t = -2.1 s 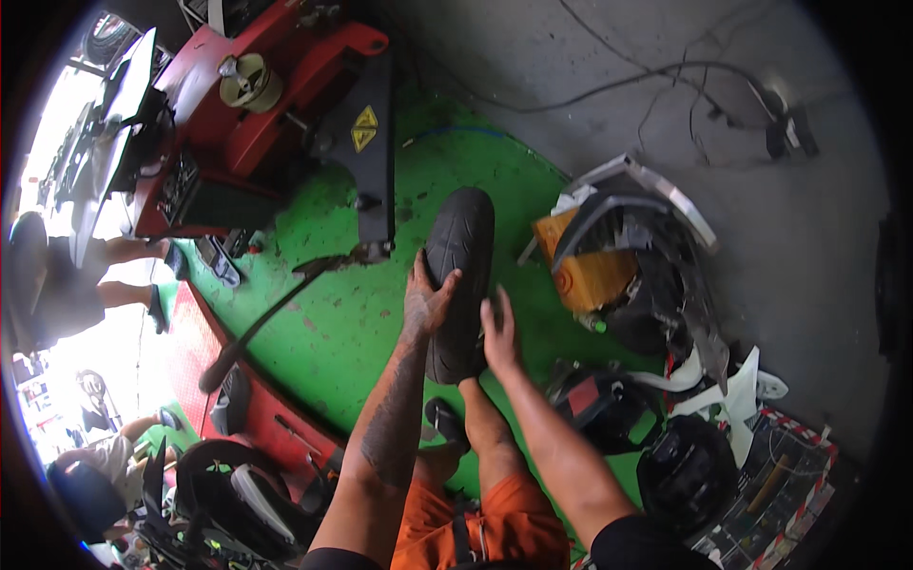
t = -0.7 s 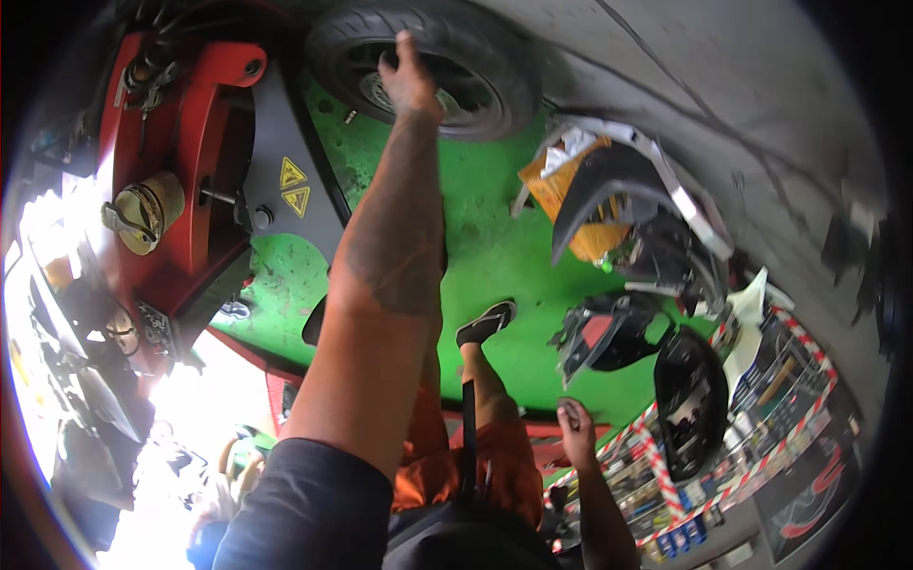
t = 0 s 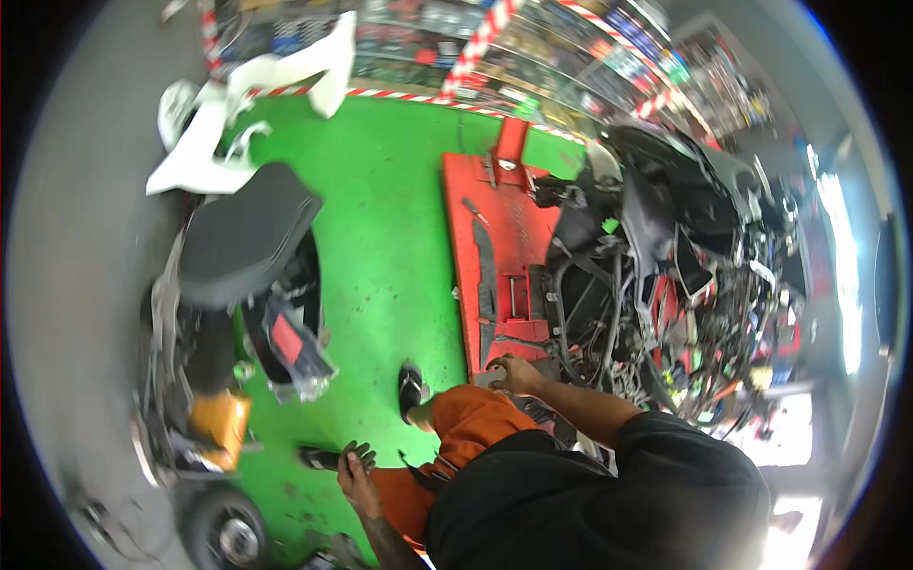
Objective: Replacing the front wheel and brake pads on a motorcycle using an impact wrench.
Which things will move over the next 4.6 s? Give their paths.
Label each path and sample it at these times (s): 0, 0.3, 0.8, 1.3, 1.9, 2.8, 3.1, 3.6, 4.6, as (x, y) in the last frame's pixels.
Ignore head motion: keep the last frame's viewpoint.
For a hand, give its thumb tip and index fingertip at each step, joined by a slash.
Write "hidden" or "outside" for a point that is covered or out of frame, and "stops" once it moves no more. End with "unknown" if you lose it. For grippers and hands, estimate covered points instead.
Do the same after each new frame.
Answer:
left hand: (347, 453)/(352, 443) (462, 302)/(443, 275) (354, 162)/(346, 152) (404, 81)/(407, 78) (515, 93)/(514, 96) (531, 193)/(530, 192) (542, 178)/(544, 180) (531, 153)/(537, 157) (575, 234)/(595, 241)
right hand: (487, 385)/(486, 366) (453, 288)/(426, 305) (512, 202)/(507, 195) (472, 260)/(470, 274) (520, 142)/(517, 151) (509, 176)/(510, 180) (498, 167)/(499, 172) (490, 174)/(485, 172) (505, 175)/(506, 180)

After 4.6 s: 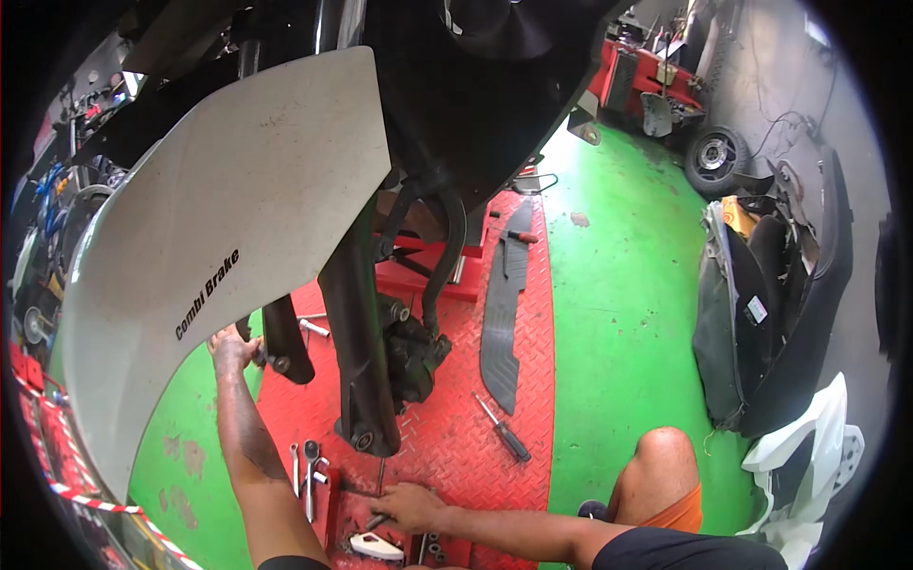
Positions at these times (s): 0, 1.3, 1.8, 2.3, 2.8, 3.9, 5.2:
black and orange impact wrench: (244, 329) (221, 397) outside outside outside outside outside
long dark socket extension: hidden hidden hidden hidden hidden (385, 467) outside
short silver socket: hidden (230, 364) outside (470, 459) hidden (460, 569) (460, 569)
left hand: (256, 346)/(229, 308) (228, 419)/(201, 390) outside outside outside outside outside
right hand: (381, 524)/(381, 513) (384, 521)/(379, 511) outside/(357, 550) (471, 465)/(464, 458) (456, 527)/(437, 528) (387, 482)/(371, 474) (435, 446)/(455, 512)

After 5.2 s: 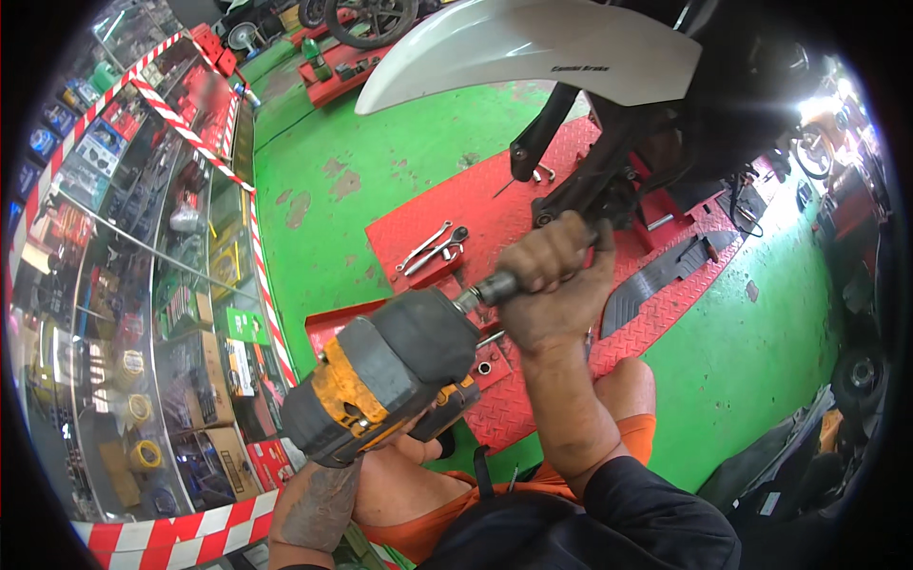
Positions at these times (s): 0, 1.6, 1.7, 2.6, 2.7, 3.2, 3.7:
black and orange impact wrench: (382, 373) (631, 306) (657, 301) (754, 298) (744, 307) (715, 303) (587, 367)
long dark socket extension: (516, 278) (626, 174) (638, 171) (653, 162) (654, 161) (662, 156) (609, 216)
left hand: (423, 401)/(421, 355) (601, 349)/(602, 303) (607, 323)/(609, 294) (708, 329)/(672, 234) (691, 327)/(660, 236) (680, 335)/(652, 254) (555, 341)/(590, 340)
right hand: (615, 219)/(591, 259) (677, 138)/(653, 126) (670, 128)/(646, 120) (608, 134)/(606, 109) (619, 123)/(605, 117) (665, 168)/(683, 145) (640, 193)/(637, 168)

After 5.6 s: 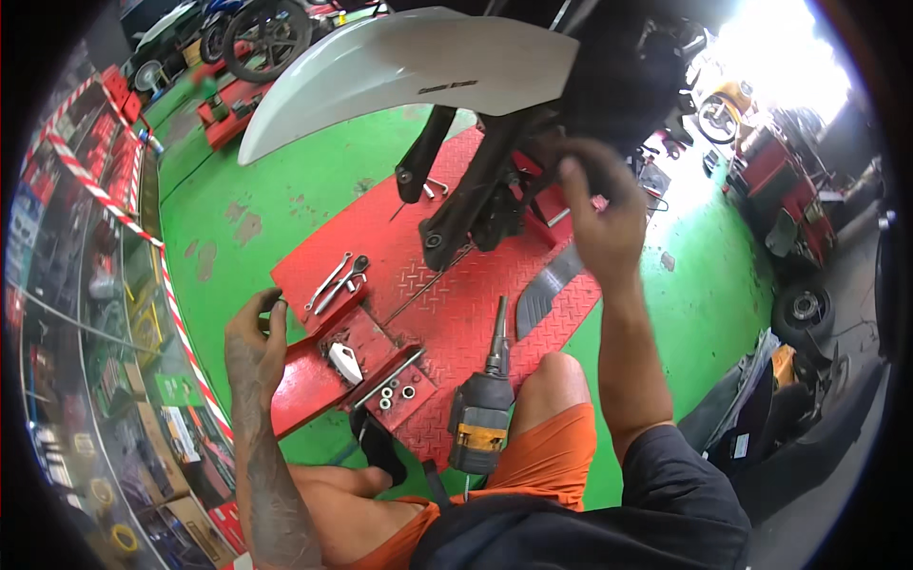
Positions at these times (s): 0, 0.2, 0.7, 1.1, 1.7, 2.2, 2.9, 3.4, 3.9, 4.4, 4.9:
long dark socket extension: (499, 328) (499, 328) (499, 328) (499, 328) (493, 322) (486, 333) (474, 342) stops
L-shaped hex key: hidden hidden hidden hidden hidden hidden hidden (351, 286) (351, 286) (346, 271) (340, 251)
left hand: (280, 306)/(275, 295) (313, 304)/(306, 292) (336, 313)/(330, 299) (336, 318)/(331, 300) (340, 332)/(334, 312) (338, 355)/(328, 330) (332, 288)/(332, 282) (339, 273)/(340, 276) (338, 282)/(337, 280) (338, 280)/(334, 277) (329, 259)/(321, 255)
right hand: (524, 187)/(521, 161) (548, 161)/(550, 126) (535, 157)/(543, 133) (547, 176)/(555, 143) (498, 317)/(480, 332) (479, 344)/(494, 343) (470, 413)/(485, 368) (461, 415)/(467, 381) (457, 416)/(463, 386) (521, 362)/(515, 346) (429, 356)/(426, 342)

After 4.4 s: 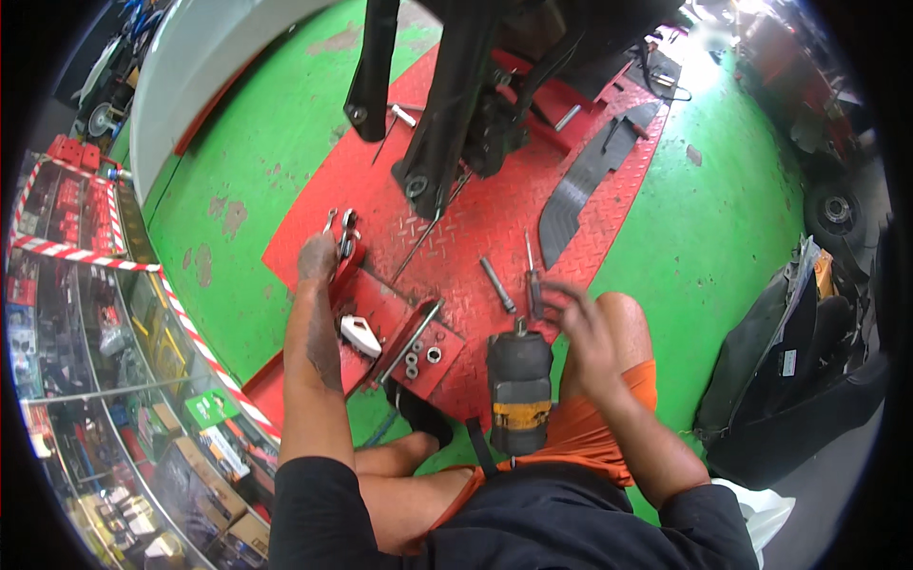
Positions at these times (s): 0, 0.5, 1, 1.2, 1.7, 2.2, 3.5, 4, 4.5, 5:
long steel axle bolt: (411, 342) (411, 342) (406, 351) (396, 366) (456, 308) (485, 277) (385, 150) stops
L-shaped hex key: (336, 235) (316, 220) (345, 372) (356, 381) (427, 281) (417, 237) (380, 245) (452, 222) (439, 205) (439, 202)
left hand: (332, 244)/(328, 243) (306, 233)/(295, 231) (353, 384)/(345, 380) (378, 385)/(367, 380) (459, 302)/(461, 325) (453, 244)/(476, 267) (395, 283)/(394, 264) (443, 244)/(433, 243) (419, 219)/(402, 218) (420, 216)/(396, 218)
right hand: (555, 314)/(545, 291) (450, 306)/(443, 290) (423, 333)/(421, 321) (400, 333)/(397, 317) (501, 262)/(483, 243) (520, 394)/(510, 351) (427, 233)/(440, 201) (479, 198)/(457, 205) (467, 188)/(443, 199) (462, 181)/(440, 193)

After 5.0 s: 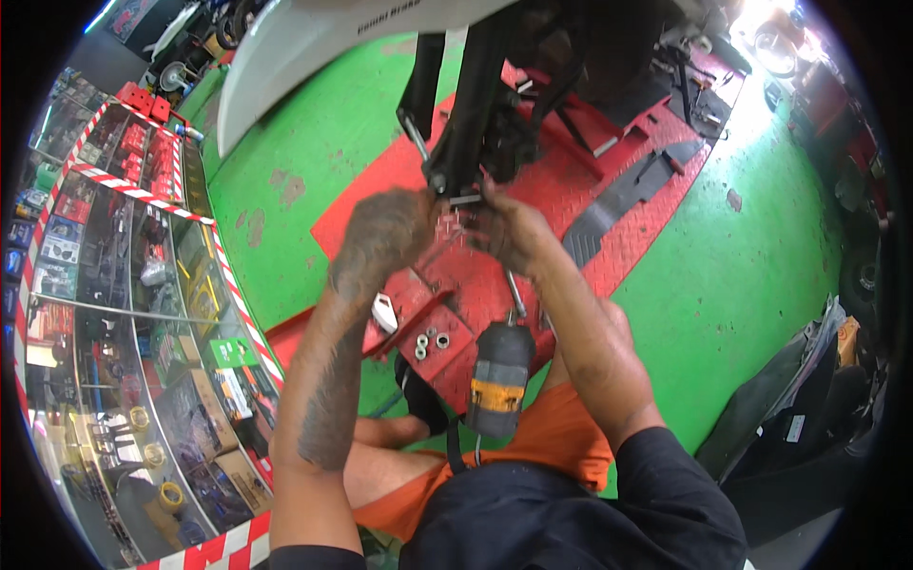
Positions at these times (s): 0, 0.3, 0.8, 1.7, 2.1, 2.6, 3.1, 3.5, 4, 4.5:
long dark socket extension: (515, 294) (515, 294) (515, 294) (515, 294) (515, 294) (515, 294) (515, 294) (515, 300) (477, 286) (496, 305)
L-shaped hex key: (462, 199) (453, 201) (442, 202) (509, 238) (507, 229) (515, 227) (514, 228) (518, 232) (507, 231) (501, 232)
left hand: (441, 207)/(423, 206) (426, 198)/(406, 198) (480, 285)/(475, 279) (489, 200)/(510, 208) (486, 195)/(506, 202) (474, 223)/(482, 232) (382, 277)/(378, 277) (517, 276)/(516, 271) (456, 306)/(443, 293) (487, 314)/(480, 310)
right hand: (483, 184)/(464, 192) (472, 186)/(461, 195) (482, 183)/(471, 195) (528, 235)/(507, 248) (519, 226)/(503, 241) (518, 207)/(511, 228) (507, 203)/(504, 228) (510, 202)/(509, 232) (502, 202)/(501, 224) (494, 205)/(498, 227)

